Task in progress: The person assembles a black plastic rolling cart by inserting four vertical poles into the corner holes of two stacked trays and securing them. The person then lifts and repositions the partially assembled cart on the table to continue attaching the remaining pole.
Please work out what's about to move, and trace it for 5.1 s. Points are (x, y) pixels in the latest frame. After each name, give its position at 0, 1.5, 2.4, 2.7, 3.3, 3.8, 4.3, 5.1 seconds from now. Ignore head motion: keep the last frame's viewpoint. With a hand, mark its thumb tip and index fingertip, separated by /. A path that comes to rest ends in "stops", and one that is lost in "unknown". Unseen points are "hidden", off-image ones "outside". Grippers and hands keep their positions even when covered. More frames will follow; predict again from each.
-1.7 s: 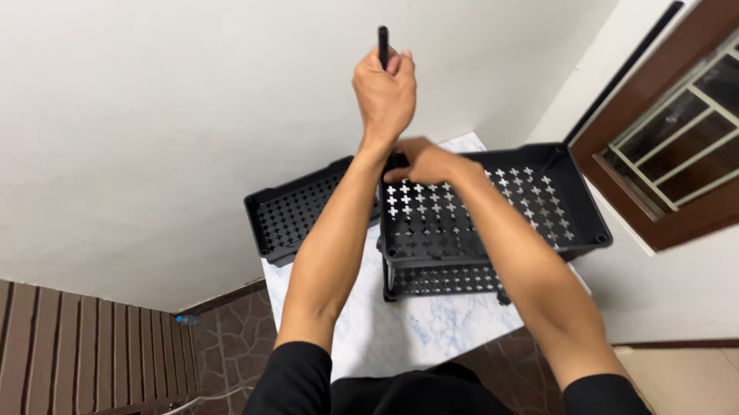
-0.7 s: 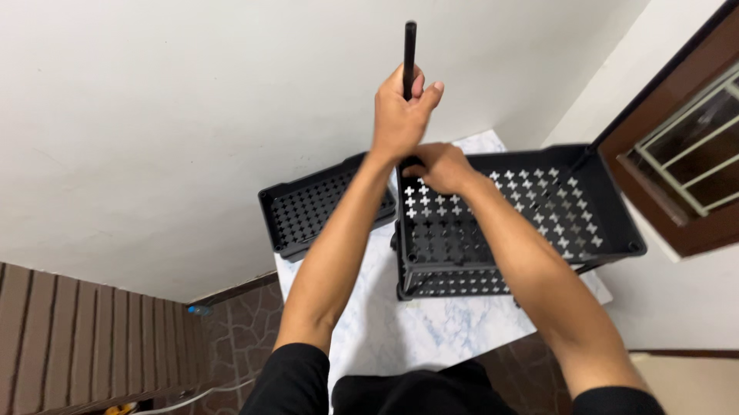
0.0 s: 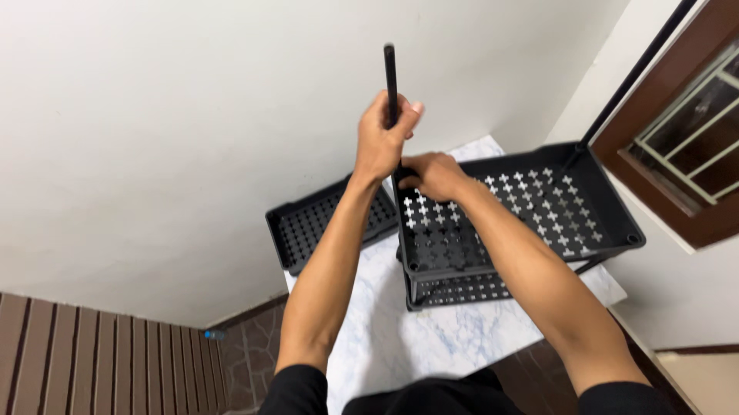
left hand: (418, 105)/(404, 117) (421, 98)/(411, 106) (416, 105)/(401, 128) (427, 117)/(398, 133) (432, 80)/(395, 101) (424, 49)/(400, 77) (410, 69)/(397, 87) (422, 113)/(403, 125)
right hand: (399, 183)/(396, 167) (411, 184)/(410, 180) (407, 183)/(413, 184) (399, 187)/(402, 175) (400, 191)/(402, 179) (397, 190)/(403, 179) (395, 192)/(398, 178) (404, 189)/(410, 186)

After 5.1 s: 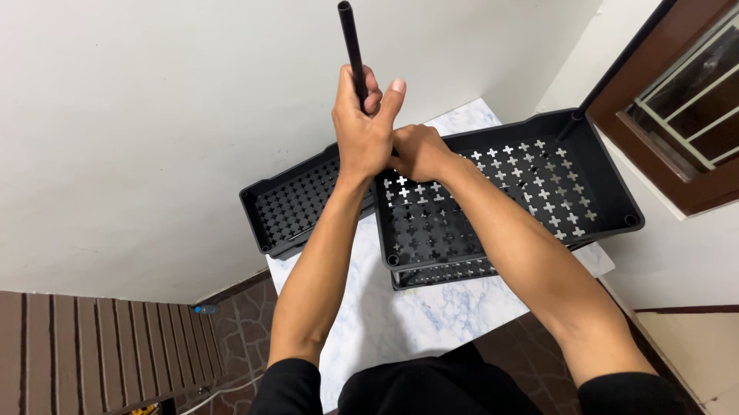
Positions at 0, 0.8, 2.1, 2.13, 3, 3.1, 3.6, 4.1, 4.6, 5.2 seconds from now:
black tubular pole: (633, 46) (633, 46) (633, 46) (633, 46) (633, 46) (633, 46) (633, 46) (633, 46) (633, 46) (616, 37)
black plastic rolling cart: (497, 202) (490, 203) (489, 200) (491, 201) (490, 202) (489, 198) (488, 199) (483, 206) (477, 196) (452, 209)
left hand: (398, 80)/(377, 94) (389, 89)/(373, 114) (396, 86)/(373, 106) (397, 83)/(371, 107) (387, 31)/(363, 67) (395, 39)/(357, 68) outside/(366, 35) (391, 14)/(340, 41) outside outside
right hand: (386, 163)/(393, 159) (393, 160)/(406, 158) (376, 169)/(399, 158) (376, 169)/(397, 157) (376, 169)/(400, 155) (375, 167)/(398, 154) (377, 167)/(403, 156) (378, 171)/(398, 152) (552, 91)/(562, 100) (534, 123)/(538, 112)

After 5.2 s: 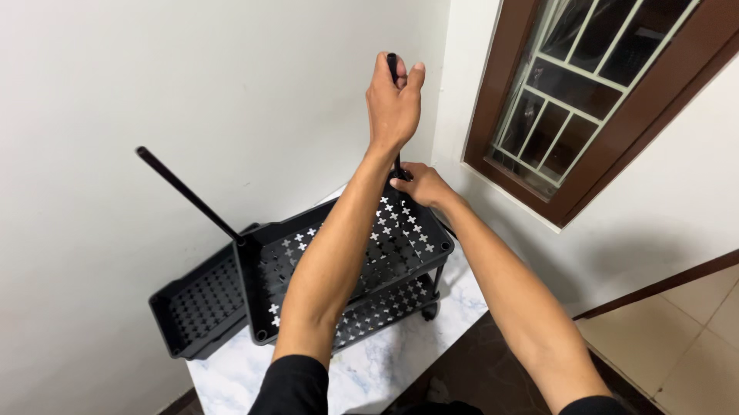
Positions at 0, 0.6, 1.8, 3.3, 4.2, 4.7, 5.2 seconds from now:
black tubular pole: (395, 115) (395, 99) (396, 91) (388, 104) (394, 104) stops
black plastic rolling cart: (349, 267) (341, 261) (339, 263) (349, 259) (347, 255) stops
left hand: (420, 62)/(405, 74) (425, 40)/(397, 60) (422, 35)/(404, 63) (370, 162)/(359, 162) (383, 180)/(373, 173) stops
right hand: (393, 180)/(399, 170) (389, 175)/(393, 165) (389, 176)/(396, 167) (415, 74)/(404, 64) (369, 61)/(394, 89) (382, 63)/(388, 101) (379, 76)/(395, 109)

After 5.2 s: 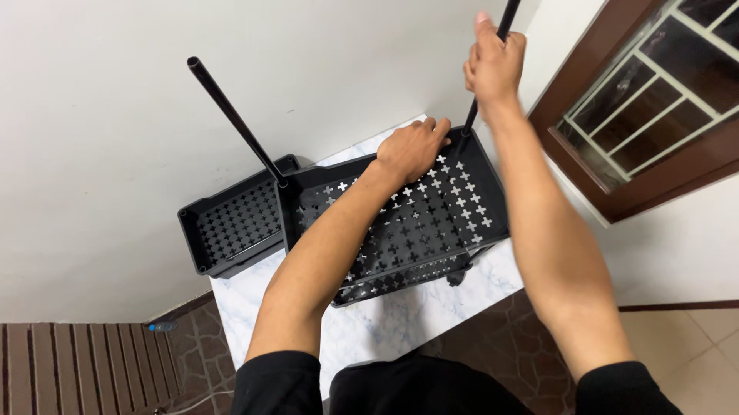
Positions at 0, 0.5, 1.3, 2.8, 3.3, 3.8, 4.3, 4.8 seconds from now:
black tubular pole: (493, 58) (485, 65) (480, 55) (477, 56) (478, 53) (475, 51) (472, 46) (474, 54)
black plastic rolling cart: (395, 217) (388, 223) (381, 223) (379, 223) (386, 221) (384, 219) stops
right hand: (483, 18)/(490, 65) (481, 7)/(479, 49) (468, 8)/(485, 56) (477, 3)/(469, 57) outside/(488, 24) outside/(476, 9) outside outside/(475, 43)

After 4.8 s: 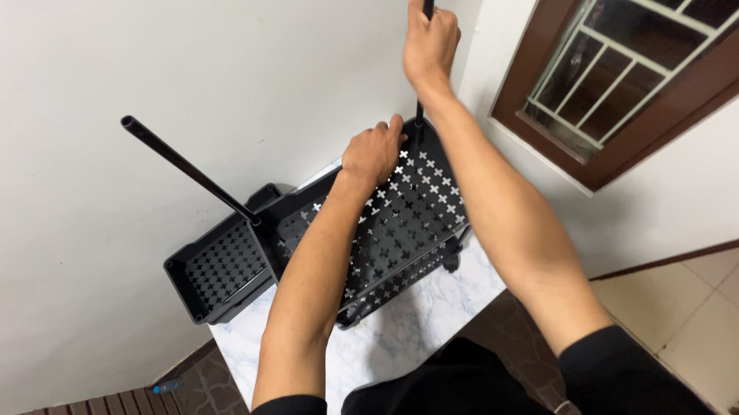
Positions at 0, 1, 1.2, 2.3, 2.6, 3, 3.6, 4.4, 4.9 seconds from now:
right hand: outside/(423, 43) (397, 48)/(419, 71) (397, 62)/(427, 85) (397, 69)/(407, 99) (403, 18)/(427, 61) (418, 13)/(414, 62) outside/(416, 43) outside/(419, 9) outside

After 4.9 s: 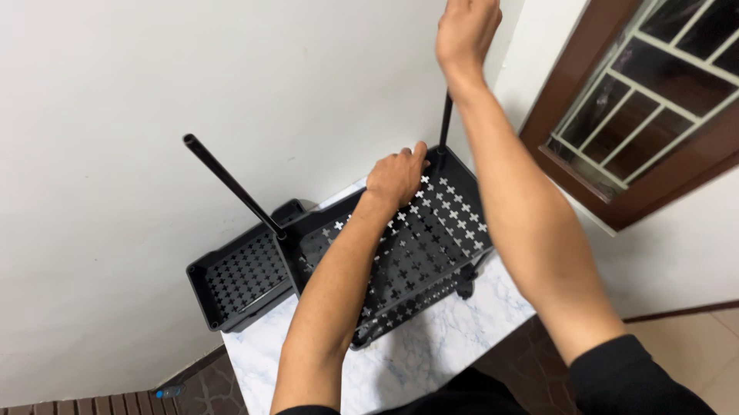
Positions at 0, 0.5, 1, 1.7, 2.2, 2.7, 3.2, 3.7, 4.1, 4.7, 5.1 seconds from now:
black tubular pole: (453, 76) (450, 81) (446, 83) (452, 69) (460, 87) (460, 91) (461, 87) (460, 104) (465, 98) hidden hidden
black plastic rolling cart: (390, 242) (387, 243) (377, 250) (386, 242) (395, 242) (389, 239) (404, 236) (422, 234) (422, 229) (407, 249) (407, 249)
left hand: (427, 162)/(414, 155) (428, 163)/(415, 157) (428, 165)/(414, 160) (429, 162)/(417, 157) (432, 160)/(422, 152) (432, 160)/(422, 150) (387, 186)/(371, 167) (353, 254)/(348, 254) (360, 253)/(358, 255) (251, 324)/(254, 323) (218, 344)/(220, 344)
right hand: outside/(458, 14) (425, 45)/(453, 82) (427, 42)/(440, 84) (425, 69)/(449, 95) (449, 69)/(448, 103) (449, 78)/(452, 111) (448, 78)/(450, 98) (453, 74)/(456, 92) (466, 73)/(472, 74) (282, 331)/(291, 326) (273, 339)/(278, 336)

